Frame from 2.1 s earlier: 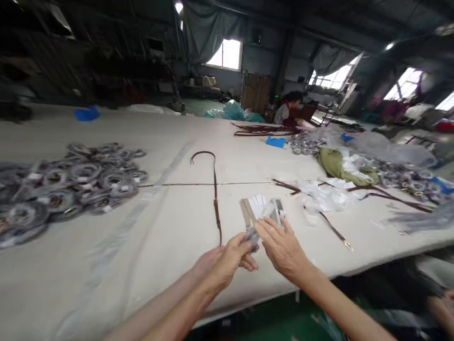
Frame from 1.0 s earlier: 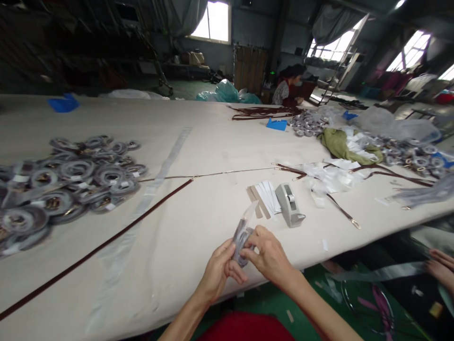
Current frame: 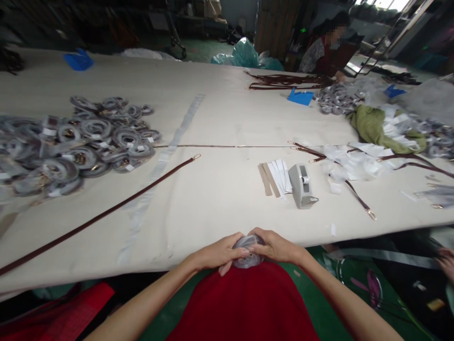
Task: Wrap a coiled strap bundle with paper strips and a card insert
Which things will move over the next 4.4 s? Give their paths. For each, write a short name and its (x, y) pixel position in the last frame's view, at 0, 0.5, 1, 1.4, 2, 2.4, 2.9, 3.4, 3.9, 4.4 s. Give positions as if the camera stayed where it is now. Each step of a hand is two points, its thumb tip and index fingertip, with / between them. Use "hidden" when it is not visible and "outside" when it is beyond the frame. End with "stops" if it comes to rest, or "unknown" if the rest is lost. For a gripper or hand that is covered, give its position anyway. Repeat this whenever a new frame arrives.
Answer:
coiled strap in clear plastic sleeve: (248, 251) (248, 254) (248, 254) (249, 254) (248, 254) (246, 250) (243, 233) (243, 237) (242, 239) (238, 244)
left hand: (250, 254)/(246, 251) (249, 252)/(245, 254) (244, 259)/(244, 255) (245, 250)/(246, 253) (244, 246)/(246, 256) (246, 255)/(246, 253) (240, 237)/(243, 230) (242, 243)/(243, 234) (241, 247)/(245, 242) (237, 250)/(234, 254)
right hand: (250, 250)/(249, 244) (250, 247)/(249, 249) (251, 246)/(250, 249) (251, 246)/(251, 250) (252, 248)/(251, 248) (254, 250)/(247, 239) (246, 237)/(249, 247) (246, 242)/(247, 254) (249, 250)/(248, 257) (257, 231)/(252, 222)

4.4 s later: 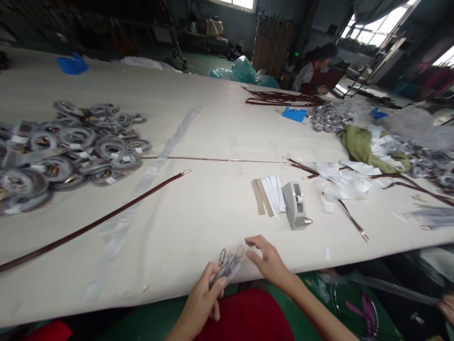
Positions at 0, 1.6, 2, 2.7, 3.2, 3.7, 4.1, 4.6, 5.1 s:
coiled strap in clear plastic sleeve: (228, 268) (210, 255) (206, 260) (199, 260) (204, 249) (224, 229) (265, 225) (318, 271) (325, 279)
brown and white paper strip: (258, 197) (258, 197) (255, 217) (261, 210) stops
brown and white paper strip: hidden hidden hidden hidden (272, 202) (250, 250) (279, 258) (304, 241) (313, 244)
left hand: (226, 277)/(223, 280) (203, 256)/(200, 261) (197, 259)/(198, 267) (190, 263)/(190, 269) (196, 249)/(191, 255) (217, 227)/(209, 234) (262, 226)/(257, 227) (314, 272)/(304, 271) (323, 283)/(306, 285)
right hand: (249, 253)/(244, 242) (277, 309)/(281, 311) (264, 226)/(266, 226) (264, 223)/(268, 228) (274, 217)/(275, 220) (268, 268)/(269, 283) (297, 278)/(294, 296) (315, 279)/(302, 273) (324, 291)/(308, 289)

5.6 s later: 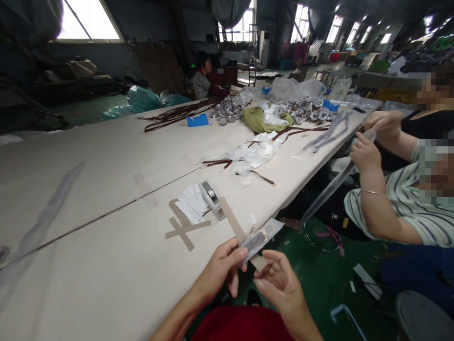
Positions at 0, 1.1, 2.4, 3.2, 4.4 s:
coiled strap in clear plastic sleeve: (255, 243) (260, 277) (251, 251) (202, 251) (188, 246)
brown and white paper strip: (236, 224) (266, 259) (245, 252) (199, 252) (186, 248)
left hand: (248, 248)/(249, 258) (261, 280)/(263, 286) (246, 249)/(245, 260) (195, 248)/(200, 262) (184, 248)/(189, 259)
right hand: (259, 277)/(262, 255) (261, 279)/(259, 269) (249, 257)/(251, 269) (249, 223)/(249, 227) (246, 226)/(251, 229)

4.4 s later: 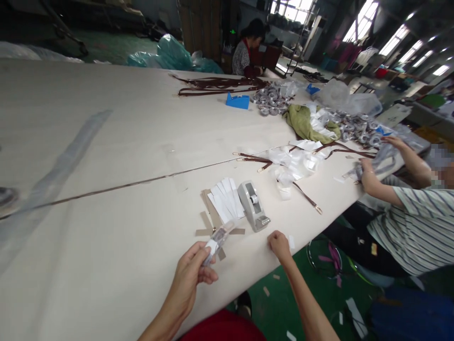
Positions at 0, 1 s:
coiled strap in clear plastic sleeve: (214, 244) (234, 260)
brown and white paper strip: (211, 246) (237, 256)
left hand: (212, 247)/(211, 258) (240, 262)/(240, 259)
right hand: (266, 234)/(270, 239) (243, 259)/(245, 266)

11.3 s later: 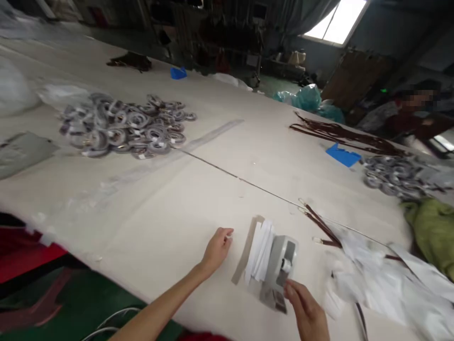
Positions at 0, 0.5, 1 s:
stack of white paper strips: (260, 250) (255, 246) (252, 244)
left hand: (228, 236)/(233, 230) (250, 242)/(247, 235) (244, 227)/(241, 234)

